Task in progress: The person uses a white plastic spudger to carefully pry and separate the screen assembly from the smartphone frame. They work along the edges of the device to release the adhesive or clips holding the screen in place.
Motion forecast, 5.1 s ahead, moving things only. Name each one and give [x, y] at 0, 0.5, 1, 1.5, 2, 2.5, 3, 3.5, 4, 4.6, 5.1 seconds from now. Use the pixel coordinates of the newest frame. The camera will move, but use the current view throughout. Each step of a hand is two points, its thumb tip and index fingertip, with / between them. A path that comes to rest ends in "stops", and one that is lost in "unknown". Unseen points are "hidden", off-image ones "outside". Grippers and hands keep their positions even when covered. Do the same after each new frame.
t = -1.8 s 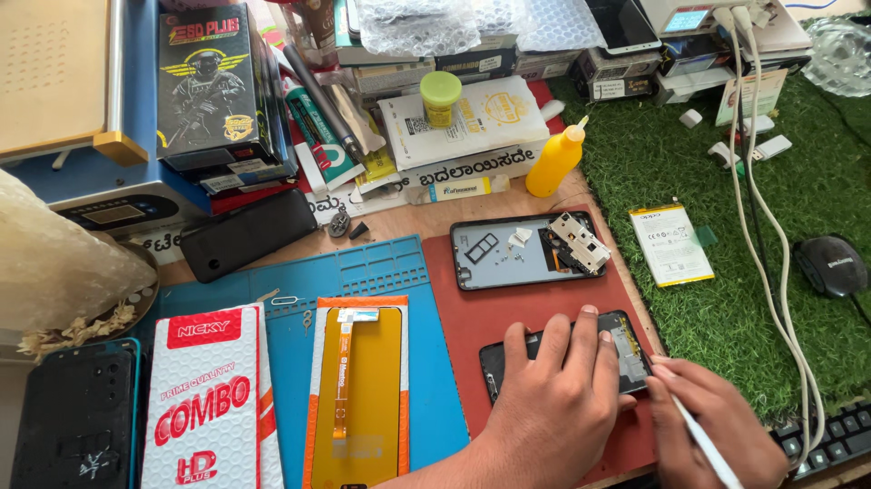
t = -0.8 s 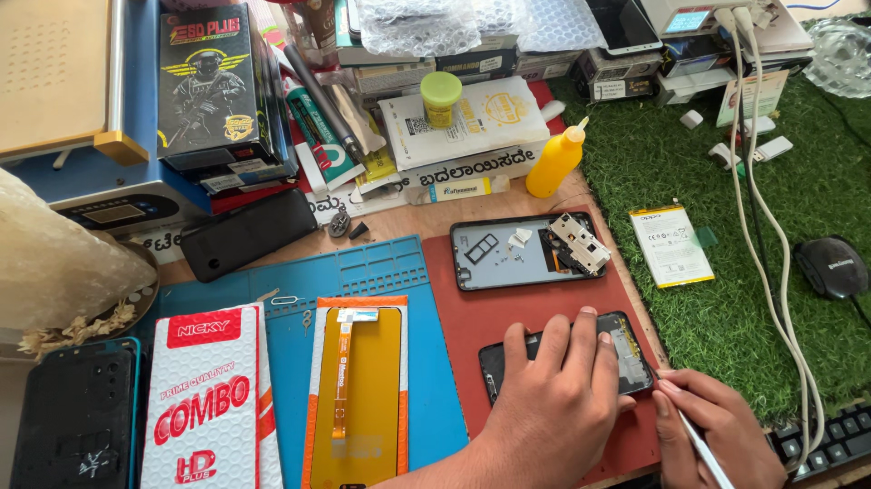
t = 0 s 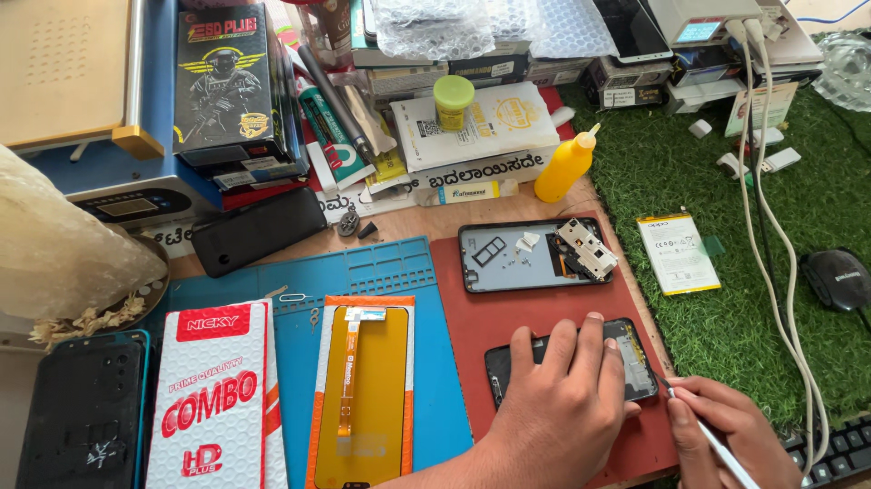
white-silver pen-shaped pry tool: [716, 443] [747, 432] [725, 438] [727, 439] [717, 438] [703, 444] [715, 440] [713, 439] [717, 437] [703, 437] [710, 440]
right hand: [669, 401]/[666, 391] [700, 394]/[698, 388] [682, 395]/[683, 391] [681, 391]/[686, 388] [673, 393]/[677, 388] [658, 391]/[672, 388] [672, 391]/[681, 389] [668, 389]/[677, 383] [671, 387]/[677, 383] [662, 388]/[673, 382] [671, 396]/[681, 392]

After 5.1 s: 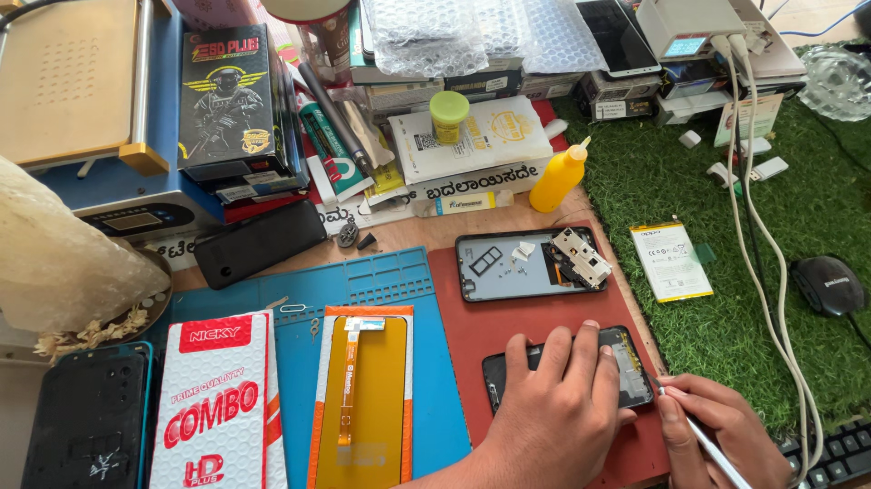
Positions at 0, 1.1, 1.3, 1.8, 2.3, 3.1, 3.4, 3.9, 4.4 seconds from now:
white-silver pen-shaped pry tool: [705, 441] [701, 442] [700, 442] [726, 439] [702, 418] [674, 406] [675, 405] [712, 392] [724, 431]
left hand: [625, 420]/[598, 353] [623, 418]/[597, 353] [623, 419]/[597, 352] [623, 417]/[598, 351] [611, 398]/[597, 352] [607, 387]/[596, 351] [606, 391]/[595, 353] [624, 410]/[594, 354] [622, 407]/[598, 351]
right hand: [667, 398]/[676, 394] [664, 397]/[671, 394] [664, 396]/[671, 393] [689, 394]/[679, 376] [653, 382]/[667, 368] [644, 365]/[657, 360] [645, 364]/[660, 359] [668, 348]/[689, 343] [691, 436]/[705, 430]

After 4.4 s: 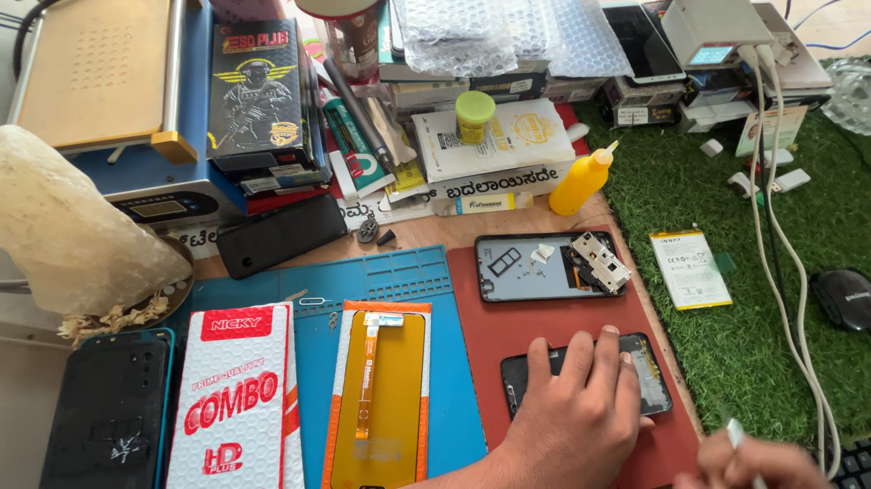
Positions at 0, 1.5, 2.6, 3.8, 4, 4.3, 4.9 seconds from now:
white-silver pen-shaped pry tool: [742, 451] [742, 444] [713, 441] [704, 436] [693, 434] [701, 437] [694, 436]
left hand: [641, 422]/[617, 364] [640, 421]/[613, 358] [627, 413]/[610, 357] [627, 415]/[611, 358] [627, 415]/[610, 357] [629, 418]/[609, 358] [624, 410]/[609, 358]
right hand: [707, 455]/[721, 449] [672, 403]/[695, 396] [660, 405]/[686, 398] [651, 391]/[664, 389] [647, 391]/[661, 383] [655, 387]/[676, 386] [651, 390]/[671, 390]

